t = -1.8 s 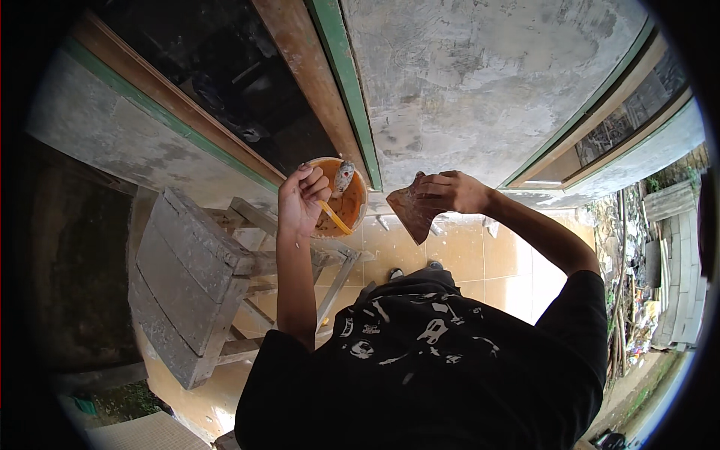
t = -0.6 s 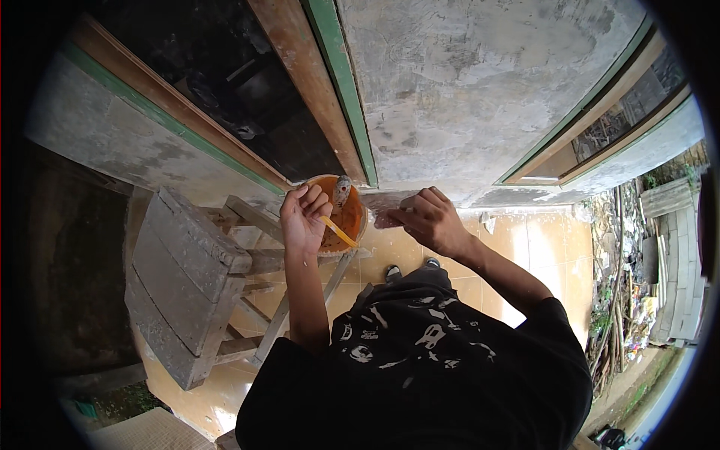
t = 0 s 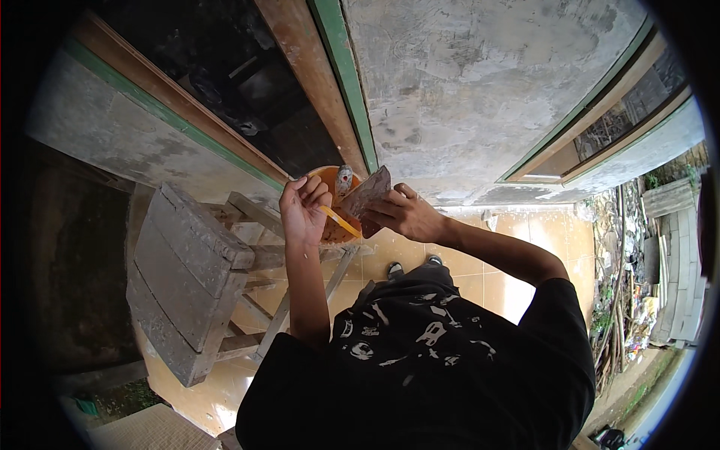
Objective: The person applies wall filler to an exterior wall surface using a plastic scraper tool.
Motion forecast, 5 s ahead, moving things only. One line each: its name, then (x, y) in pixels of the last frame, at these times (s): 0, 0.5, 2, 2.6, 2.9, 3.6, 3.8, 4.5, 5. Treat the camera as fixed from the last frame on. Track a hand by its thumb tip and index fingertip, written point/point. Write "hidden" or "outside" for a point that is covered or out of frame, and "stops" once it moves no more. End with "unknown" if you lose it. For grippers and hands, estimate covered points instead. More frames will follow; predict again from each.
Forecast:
small orange bucket: (334, 206) (327, 208) (353, 218) (330, 208) (344, 202) (353, 188) (348, 193) (350, 211) (367, 201)
red plastic scraper: (369, 199) (432, 179) (386, 182) (433, 177) (426, 188) (380, 224) (385, 224) (450, 185) (442, 169)
metal putty knife: (343, 182) (331, 188) (369, 213) (342, 189) (350, 182) (339, 163) (332, 162) (364, 203) (380, 199)
left hand: (303, 178)/(300, 192) (289, 178)/(287, 193) (330, 188)/(334, 196) (304, 183)/(309, 187) (312, 182)/(315, 185) (321, 175)/(327, 178) (312, 179)/(319, 174) (340, 195)/(335, 200) (354, 196)/(346, 199)
right hand: (386, 225)/(369, 214) (441, 194)/(430, 189) (387, 171)/(380, 158) (436, 189)/(428, 186) (429, 204)/(424, 201) (388, 233)/(380, 232) (390, 233)/(382, 235) (451, 196)/(446, 196) (443, 175)/(438, 176)

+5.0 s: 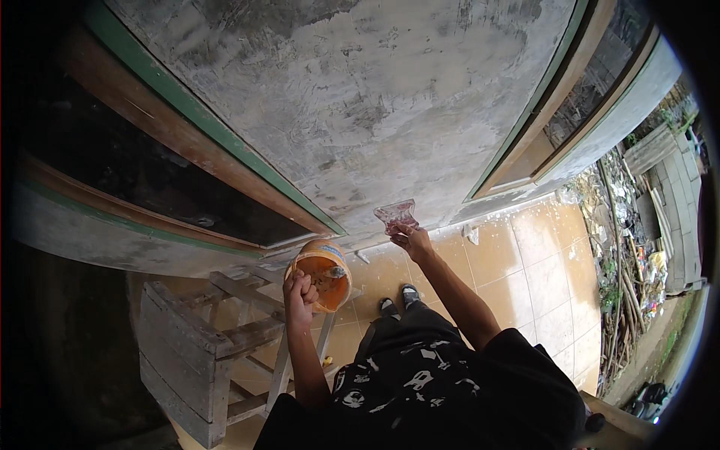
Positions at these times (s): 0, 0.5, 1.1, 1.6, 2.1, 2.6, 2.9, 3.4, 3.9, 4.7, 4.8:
small orange bucket: (319, 278) (321, 284) (305, 284) (303, 284) (297, 279) (297, 282) (293, 282) (296, 284) (303, 285) (322, 277) (326, 272)
red plastic scraper: (397, 217) (382, 217) (358, 190) (343, 185) (363, 227) (332, 182) (372, 235) (358, 174) (391, 222) (398, 221) (400, 215)
metal putty knife: (332, 273) (330, 278) (315, 276) (316, 276) (310, 272) (309, 276) (306, 275) (307, 275) (315, 278) (333, 266) (337, 263)
left hand: (307, 276)/(300, 280) (304, 283)/(299, 283) (289, 276)/(288, 279) (291, 273)/(285, 283) (284, 270)/(278, 279) (283, 271)/(277, 281) (279, 272)/(273, 281) (279, 272)/(279, 273) (286, 274)/(279, 282) (307, 263)/(300, 273) (310, 262)/(303, 273)
right hand: (399, 223)/(394, 224) (379, 220)/(376, 222) (369, 200)/(361, 203) (348, 198)/(340, 202) (365, 229)/(361, 233) (337, 192)/(331, 197) (371, 237)/(369, 238) (366, 190)/(357, 191) (392, 223)/(389, 225) (397, 220)/(394, 222) (400, 218)/(397, 220)

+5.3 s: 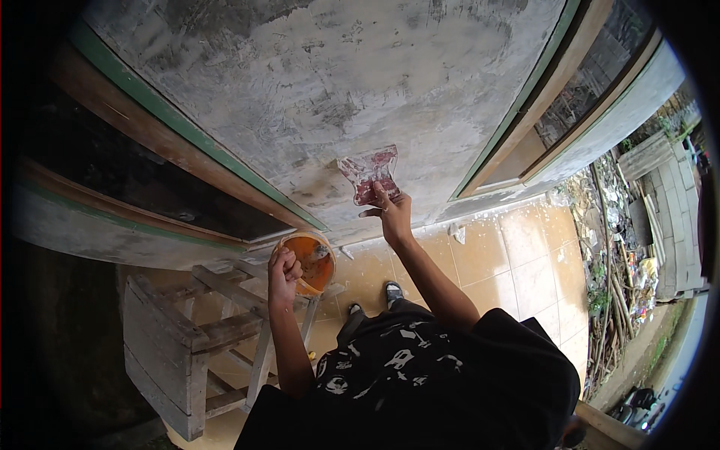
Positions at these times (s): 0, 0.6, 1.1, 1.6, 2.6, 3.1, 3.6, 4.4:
small orange bucket: (306, 263) (297, 271) (276, 279) (270, 278) (286, 265) (297, 259) (298, 266) (307, 269)
red plastic scraper: (371, 174) (348, 224) (330, 208) (322, 204) (362, 235) (374, 225) (360, 207) (305, 211)
metal putty knife: (317, 255) (308, 264) (287, 272) (283, 269) (293, 249) (305, 242) (310, 250) hidden
left hand: (290, 252)/(283, 265) (280, 266)/(271, 276) (263, 273)/(256, 282) (256, 267)/(250, 276) (258, 246)/(256, 248) (265, 238)/(265, 241) (271, 244)/(273, 245) (308, 242)/(296, 235)
right hand: (378, 185)/(368, 188) (351, 227)/(347, 232) (328, 202)/(323, 207) (325, 212)/(324, 215) (378, 250)/(371, 253) (386, 248)/(385, 244) (378, 228)/(375, 214) (324, 240)/(320, 234)

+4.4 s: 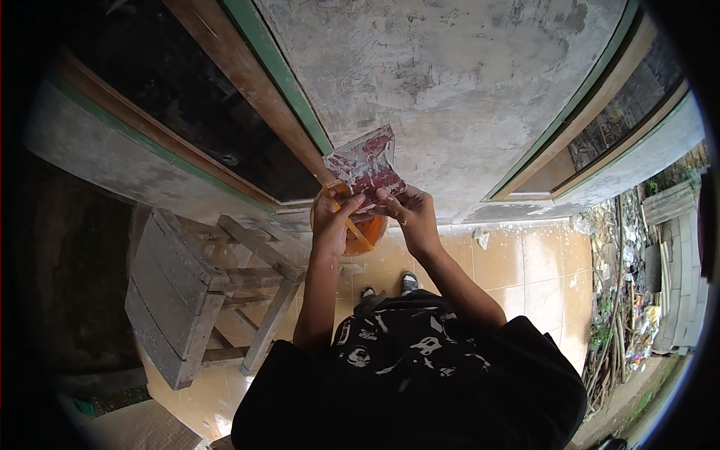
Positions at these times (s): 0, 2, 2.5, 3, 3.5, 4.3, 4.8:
small orange bucket: (353, 223) (353, 215) (348, 217) (345, 229) (319, 220) (323, 224) (333, 231)
red plastic scraper: (366, 165) (357, 157) (355, 169) (350, 175) (313, 167) (341, 177) (355, 208)
metal putty knife: hidden (398, 214) (395, 244) (378, 230) (424, 229) (428, 213) (422, 214)
left hand: (361, 196)/(350, 188) (352, 178)/(338, 173) (349, 186)/(334, 181) (344, 193)/(334, 185) (310, 186)/(298, 179) (332, 195)/(315, 189) (346, 223)/(333, 205)
right hand: (380, 194)/(376, 189) (424, 218)/(430, 212) (417, 267)/(410, 262) (402, 247)/(402, 226) (441, 248)/(441, 228) (439, 214)/(449, 227) (447, 235)/(450, 216)

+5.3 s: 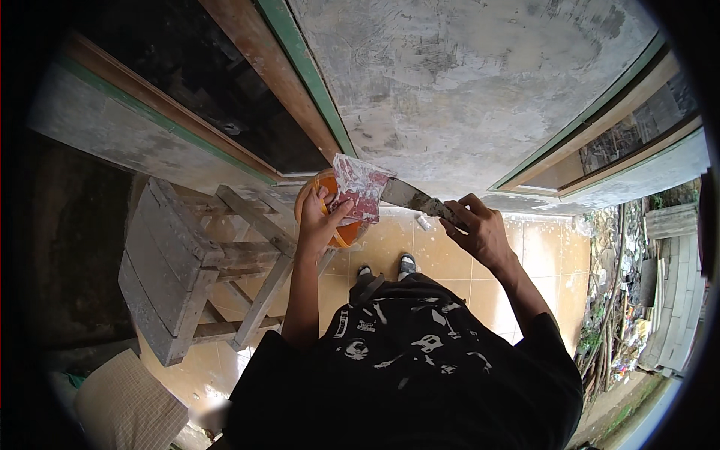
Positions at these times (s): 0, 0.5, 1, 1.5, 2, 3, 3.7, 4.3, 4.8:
small orange bucket: (333, 211) (341, 218) (334, 214) (327, 212) (345, 213) (342, 219) (341, 200) (345, 193) (353, 217)
red plastic scraper: (360, 188) (367, 200) (360, 196) (360, 197) (379, 202) (365, 201) (358, 228) (366, 235) (371, 186)
metal putty knife: (423, 202) (410, 202) (413, 194) (415, 200) (408, 171) (434, 193) (404, 229) (417, 220) (445, 170)
left hand: (353, 205)/(336, 185) (359, 211)/(344, 188) (352, 210)/(337, 186) (353, 210)/(336, 196) (365, 216)/(349, 185) (355, 213)/(342, 188) (343, 205)/(329, 207) (358, 216)/(335, 205) (357, 202)/(346, 174)
right hand: (448, 224)/(450, 207) (433, 221)/(435, 204) (439, 216)/(443, 200) (440, 220)/(444, 204) (430, 193)/(433, 175) (459, 206)/(450, 211) (436, 240)/(432, 228) (453, 225)/(447, 210) (464, 185)/(465, 176)

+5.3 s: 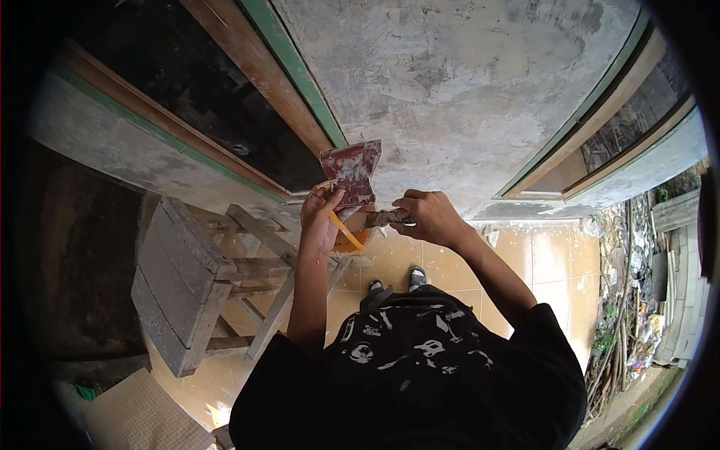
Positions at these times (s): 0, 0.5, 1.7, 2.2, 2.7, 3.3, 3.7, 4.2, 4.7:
small orange bucket: (347, 229) (351, 221) (372, 223) (349, 239) (349, 247) (334, 232) (332, 237) (345, 223) (341, 222)
red plastic scraper: (351, 173) (352, 168) (446, 171) (449, 216) (454, 152) (429, 3) (425, 38) (426, 45) outside
metal putty knife: (378, 218) hidden (383, 210) (364, 232) (365, 242) (349, 228) (346, 232) (359, 216) (356, 215)
left hand: (341, 191)/(339, 185) (347, 189)/(341, 182) (362, 206)/(367, 193) (355, 228)/(351, 220) (357, 237)/(359, 228) (339, 221)/(345, 216) (340, 220)/(346, 214) (346, 211)/(351, 203) (348, 207)/(351, 198)
right hand: (398, 223)/(399, 207) (401, 195)/(396, 179) (456, 195)/(449, 190) (462, 230)/(455, 228) (467, 173)/(471, 163) (453, 44)/(435, 13) (454, 38)/(448, 34) (442, 85)/(440, 67) outside

